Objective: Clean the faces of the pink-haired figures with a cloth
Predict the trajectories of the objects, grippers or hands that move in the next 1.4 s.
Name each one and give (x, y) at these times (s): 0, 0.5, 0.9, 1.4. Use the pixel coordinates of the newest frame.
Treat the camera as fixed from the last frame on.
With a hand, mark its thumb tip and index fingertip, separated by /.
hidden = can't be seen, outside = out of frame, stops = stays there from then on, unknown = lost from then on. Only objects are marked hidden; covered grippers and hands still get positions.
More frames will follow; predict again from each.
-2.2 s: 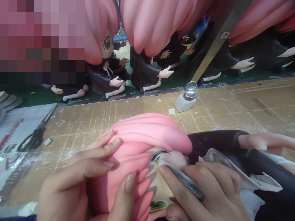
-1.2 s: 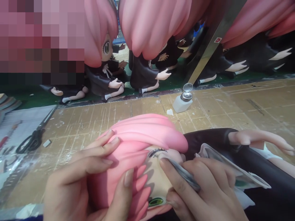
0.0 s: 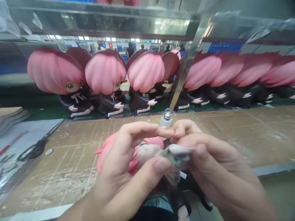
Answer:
white cloth with green and black stains: (174, 161) (170, 190) (160, 183) (178, 198)
left hand: (160, 152)/(159, 131) (167, 135)/(154, 130) (151, 132)/(140, 129) (179, 154)/(169, 148)
right hand: (195, 149)/(175, 152) (192, 163)/(176, 163) (193, 156)/(184, 155) (189, 164)/(182, 164)

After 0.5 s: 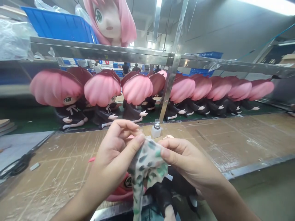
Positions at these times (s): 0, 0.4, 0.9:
white cloth with green and black stains: (147, 167) (142, 167) (154, 177)
left hand: (145, 134)/(139, 131) (137, 133)/(130, 132) (155, 148)/(150, 146)
right hand: (159, 150)/(153, 154) (163, 148)/(161, 151) (161, 155)/(160, 158)

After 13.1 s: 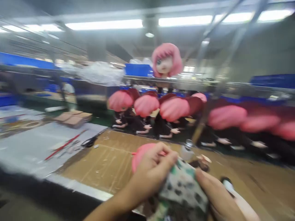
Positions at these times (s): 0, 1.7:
white cloth with green and black stains: (182, 192) (217, 215)
left hand: (182, 154)/(175, 162) (205, 196)/(193, 165)
right hand: (193, 172)/(178, 173) (205, 201)/(196, 195)

